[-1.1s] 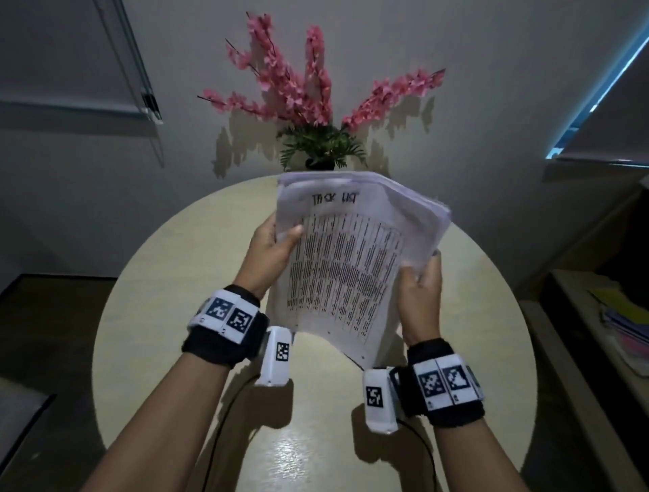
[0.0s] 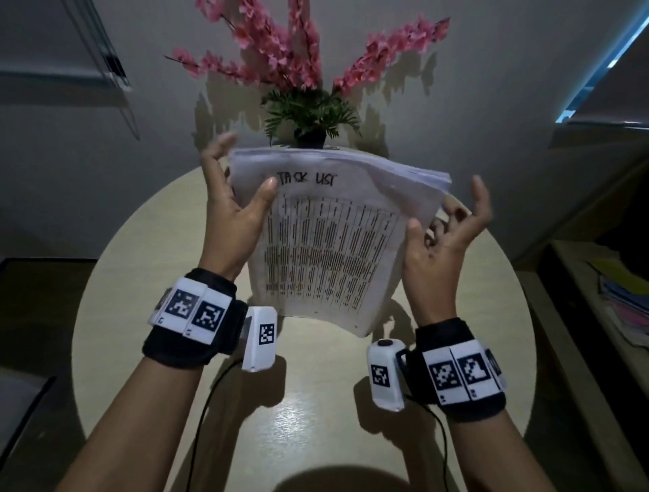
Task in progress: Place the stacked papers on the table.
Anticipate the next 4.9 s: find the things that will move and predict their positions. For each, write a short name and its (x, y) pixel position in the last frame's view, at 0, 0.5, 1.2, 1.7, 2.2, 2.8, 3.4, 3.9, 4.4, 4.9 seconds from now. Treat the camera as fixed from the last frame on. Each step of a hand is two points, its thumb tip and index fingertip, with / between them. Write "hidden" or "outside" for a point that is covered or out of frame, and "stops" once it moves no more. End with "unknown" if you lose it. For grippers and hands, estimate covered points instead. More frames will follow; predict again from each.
stack of printed task list papers: (327, 246) (323, 248) (350, 221) (340, 258) (343, 266) (334, 267) (328, 267) (354, 212) (338, 244) (334, 242)
left hand: (272, 177)/(243, 135) (260, 167)/(252, 141) (237, 246)/(247, 236) (264, 218)/(256, 215) (255, 251)/(259, 216) (243, 239)/(237, 221) (238, 253)/(215, 246) (283, 196)/(283, 176) (270, 172)/(272, 140) (276, 170)/(271, 155)
right hand: (414, 220)/(465, 176) (405, 200)/(417, 150) (432, 175)/(432, 177) (431, 271)/(444, 252) (438, 269)/(450, 232) (429, 266)/(453, 238) (340, 236)/(332, 238) (403, 235)/(413, 210) (426, 191)/(425, 162) (418, 228)/(430, 206)

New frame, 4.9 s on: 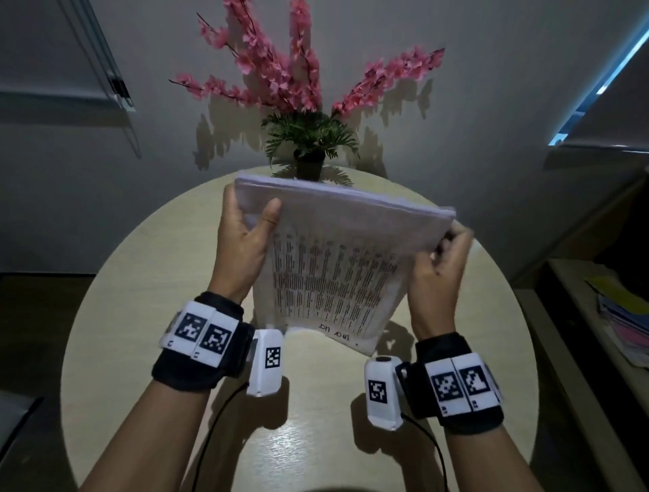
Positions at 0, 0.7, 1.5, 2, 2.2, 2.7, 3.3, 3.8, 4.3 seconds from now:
stack of printed task list papers: (333, 269) (322, 266) (334, 220) (325, 292) (332, 280) (344, 267) (342, 268) (336, 252) (325, 261)
left hand: (276, 196)/(271, 182) (250, 196)/(249, 172) (271, 282)/(284, 289) (282, 288)/(270, 257) (283, 271)/(284, 233) (289, 236)/(271, 209) (271, 242)/(279, 239) (272, 288)/(282, 292) (272, 277)/(270, 275)
right hand: (417, 254)/(429, 233) (407, 229)/(405, 189) (421, 218)/(429, 221) (389, 334)/(392, 322) (387, 325)/(388, 314) (403, 252)/(436, 232) (417, 274)/(414, 266) (383, 310)/(383, 310) (367, 298)/(373, 292)

